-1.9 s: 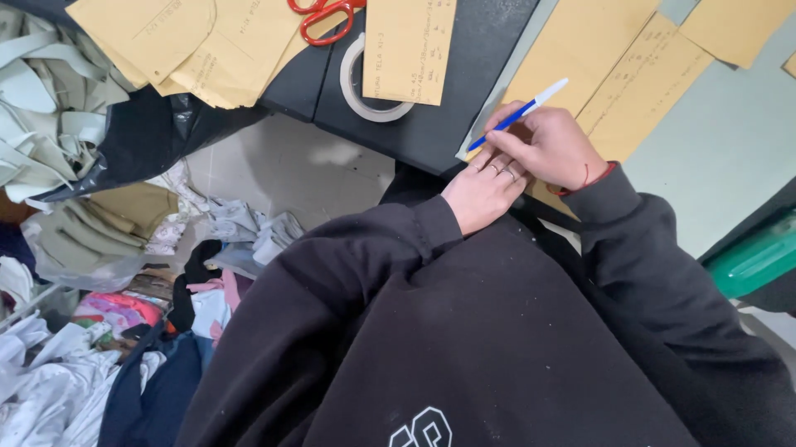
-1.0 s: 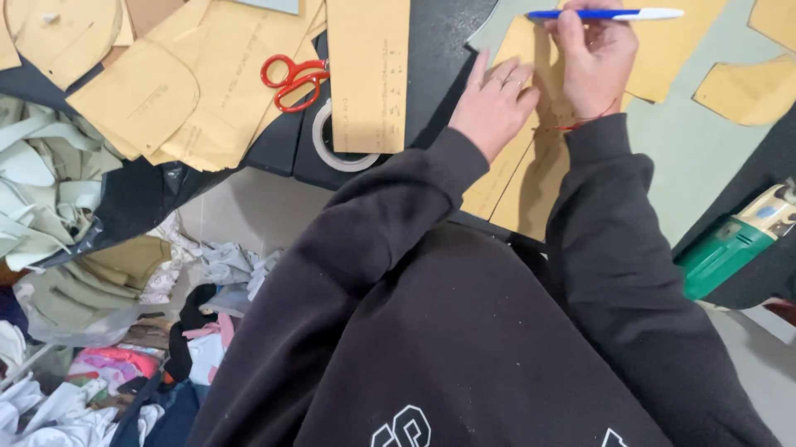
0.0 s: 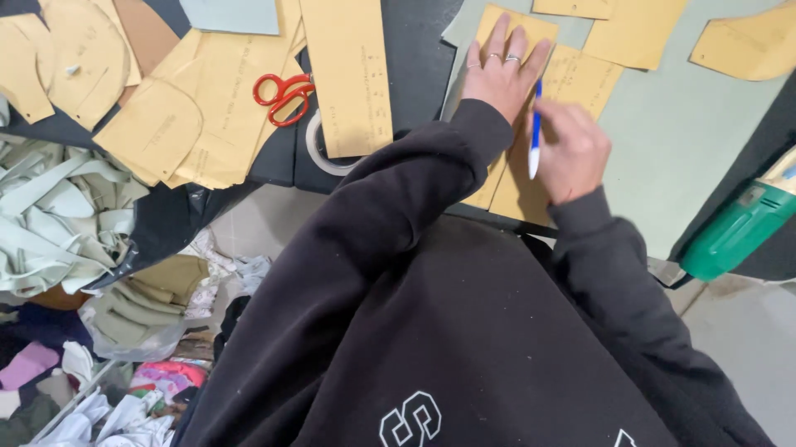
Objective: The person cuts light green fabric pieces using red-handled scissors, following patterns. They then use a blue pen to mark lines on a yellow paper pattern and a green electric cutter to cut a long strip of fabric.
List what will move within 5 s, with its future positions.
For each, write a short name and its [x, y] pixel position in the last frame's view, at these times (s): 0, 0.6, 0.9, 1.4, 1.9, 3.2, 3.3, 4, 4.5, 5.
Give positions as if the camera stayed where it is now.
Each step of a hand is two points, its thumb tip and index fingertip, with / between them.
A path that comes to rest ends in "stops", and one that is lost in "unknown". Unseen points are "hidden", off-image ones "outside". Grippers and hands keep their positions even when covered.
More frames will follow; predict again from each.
blue and white pen: [536, 128] [514, 216] [502, 247] [612, 167] [596, 161] [633, 104] [646, 119] [596, 133] [614, 255] [648, 239]
long yellow pattern strip with writing: [560, 118] [560, 118] [560, 118] [560, 118] [545, 121] [520, 157] stops
shorter yellow paper pattern rectangle: [348, 72] [348, 72] [348, 72] [348, 72] [348, 72] [348, 72] [348, 72] [348, 72] [348, 72] [318, 65]
left hand: [512, 86]/[546, 36] [495, 135]/[506, 101] [477, 139]/[503, 97] [477, 182]/[507, 121] [475, 182]/[508, 121] [505, 139]/[542, 101] [504, 141]/[543, 103] [506, 180]/[555, 90] [501, 182]/[536, 99] [349, 156]/[354, 107]
right hand: [532, 116]/[538, 104] [506, 202]/[506, 192] [490, 240]/[494, 231] [569, 176]/[576, 166] [559, 167]/[567, 158] [606, 95]/[604, 91] [637, 106]/[631, 108] [592, 125]/[599, 118] [602, 239]/[602, 238] [641, 223]/[617, 228]

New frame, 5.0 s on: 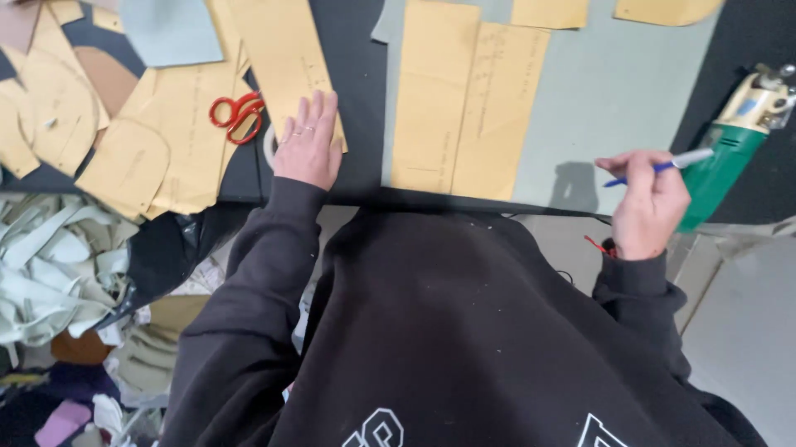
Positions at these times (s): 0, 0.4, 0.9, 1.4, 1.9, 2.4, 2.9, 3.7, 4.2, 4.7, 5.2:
blue and white pen: [659, 168] [628, 168] [629, 153] [604, 146] [672, 152] [628, 146] [631, 138] [640, 92] [644, 142] [619, 182] [663, 205]
shorter yellow paper pattern rectangle: [286, 62] [308, 53] [596, 143] [580, 136] [572, 142] [576, 144] [579, 137] [565, 137] stops
left hand: [338, 145]/[331, 96] [339, 130]/[344, 85] [509, 212]/[532, 179] [502, 179]/[519, 161] [540, 179]/[553, 169] [543, 188]/[581, 130] [543, 189]/[583, 133] [539, 163]/[581, 125] [546, 188]/[577, 131] [551, 198]/[581, 121] [541, 166]/[554, 140]
right hand: [646, 152]/[623, 164] [607, 178]/[591, 173] [590, 164]/[603, 156] [575, 159]/[605, 135] [639, 146]/[642, 150] [593, 160]/[600, 157] [593, 156]/[601, 151] [611, 90]/[616, 87] [629, 134]/[638, 130] [606, 176]/[613, 168] [649, 202]/[652, 220]

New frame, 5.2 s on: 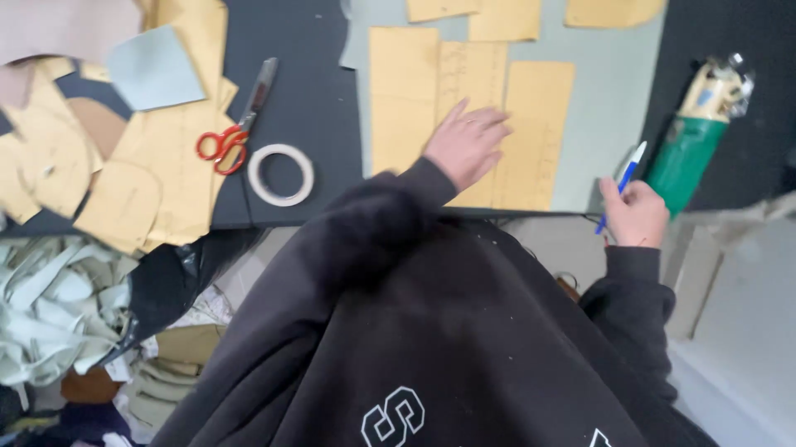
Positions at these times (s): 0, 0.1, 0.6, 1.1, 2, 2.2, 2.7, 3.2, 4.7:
blue and white pen: [623, 184] [611, 173] [560, 139] stops
green electric fabric cutter: [694, 137] [694, 137] [659, 139] [380, 299] [168, 278] [170, 274] [162, 256] [154, 218] [189, 22]
wide yellow paper pattern strip: [403, 109] [403, 109] [369, 118] [182, 94] [94, 86] stops
thin light green fabric offcut: hidden hidden hidden hidden [329, 177] [326, 177] [329, 177] [327, 159] [322, 81]
left hand: [495, 157]/[504, 130] [430, 145]/[430, 132] [355, 138]/[327, 115] [207, 120]/[190, 89] [324, 184]/[327, 188] [322, 184]/[325, 188] [323, 192]/[323, 195] [318, 195]/[319, 198] [314, 197]/[318, 202]
right hand: [612, 183]/[619, 201] [616, 175]/[635, 180] [662, 156]/[722, 134] [520, 279]/[512, 247] [325, 261]/[351, 244] [327, 258]/[348, 241] [325, 237]/[349, 223] [323, 197]/[347, 183] [319, 0]/[333, 7]

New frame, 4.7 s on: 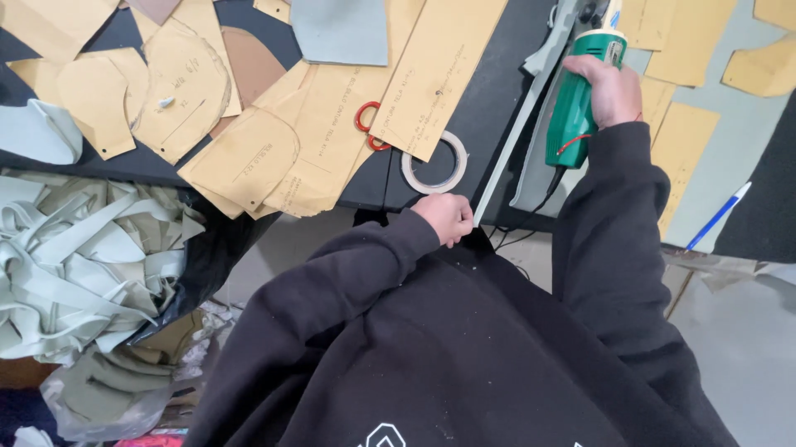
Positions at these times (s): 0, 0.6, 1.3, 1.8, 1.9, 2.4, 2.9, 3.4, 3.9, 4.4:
green electric fabric cutter: [588, 68] [601, 174] [547, 264] [551, 249] [553, 247] [562, 220] [576, 182] [595, 138] [616, 101] [676, 87]
thin light green fabric offcut: [519, 122] [130, 259] hidden hidden hidden hidden hidden hidden hidden hidden
left hand: [469, 222]/[466, 227] [92, 343]/[100, 328] [497, 209]/[518, 190] [500, 208]/[518, 193] [498, 205]/[517, 193] [494, 199]/[518, 195] [495, 197]/[520, 193] [497, 195]/[520, 192] [497, 195]/[522, 190] [523, 177]/[527, 170]
right hand: [575, 61]/[569, 68] [585, 184]/[583, 171] [530, 272]/[538, 258] [533, 256]/[544, 244] [534, 252]/[546, 243] [544, 226]/[552, 214] [559, 187]/[562, 182] [576, 142]/[578, 139] [597, 98]/[596, 101] [665, 87]/[668, 69]

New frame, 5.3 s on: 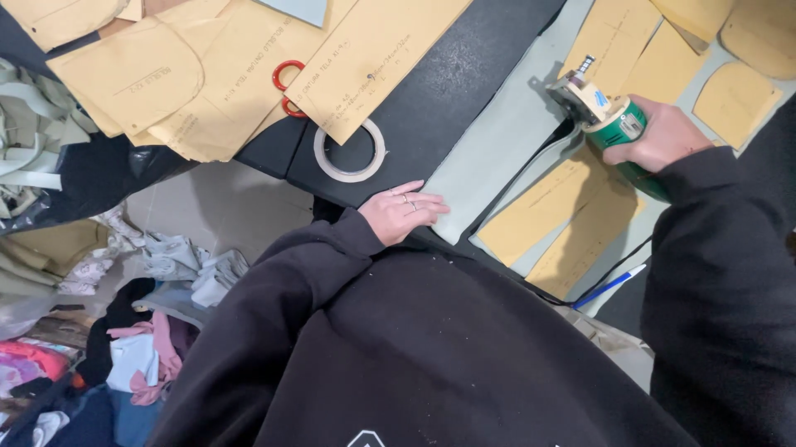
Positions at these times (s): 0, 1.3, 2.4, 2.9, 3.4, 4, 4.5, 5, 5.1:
green electric fabric cutter: [618, 129] [564, 219] [487, 181] stops
long light green fabric panel: [498, 143] [440, 155] [549, 181] [532, 170] [527, 172] [524, 172] [515, 177] [520, 181] [515, 175]
left hand: [424, 219]/[425, 222] [371, 180]/[375, 172] outside outside unknown
right hand: [608, 155]/[610, 119] [568, 189]/[585, 168] [568, 181]/[585, 177] [518, 175]/[555, 183] [509, 180]/[548, 185] [507, 177]/[545, 181] [501, 186]/[536, 189] stops

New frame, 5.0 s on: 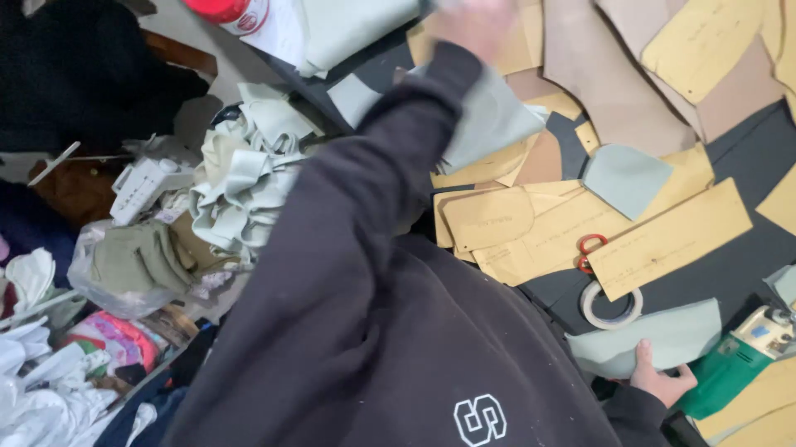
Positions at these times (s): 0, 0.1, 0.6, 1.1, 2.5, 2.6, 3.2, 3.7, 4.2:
green electric fabric cutter: [736, 355] [736, 355] [736, 355] hidden [652, 272] [655, 274] outside outside outside
long yellow pattern strip with writing: [738, 362] [738, 362] [738, 362] [738, 362] [738, 362] [738, 362] [738, 362] [706, 354] [644, 289]
long light green fabric panel: [647, 339] [643, 331] [636, 332] [692, 339] hidden hidden hidden hidden hidden
folded light green fabric: [499, 31] [530, 34] [513, 57] [513, 57] hidden hidden hidden hidden hidden
small curved light green fabric piece: [354, 97] [354, 97] [337, 105] [520, 36] hidden hidden hidden hidden hidden
right hand: [643, 339]/[675, 357] [639, 337]/[673, 354] [641, 339]/[648, 342] [698, 348]/[736, 333] [602, 297]/[663, 295] [604, 294]/[664, 290] outside outside outside

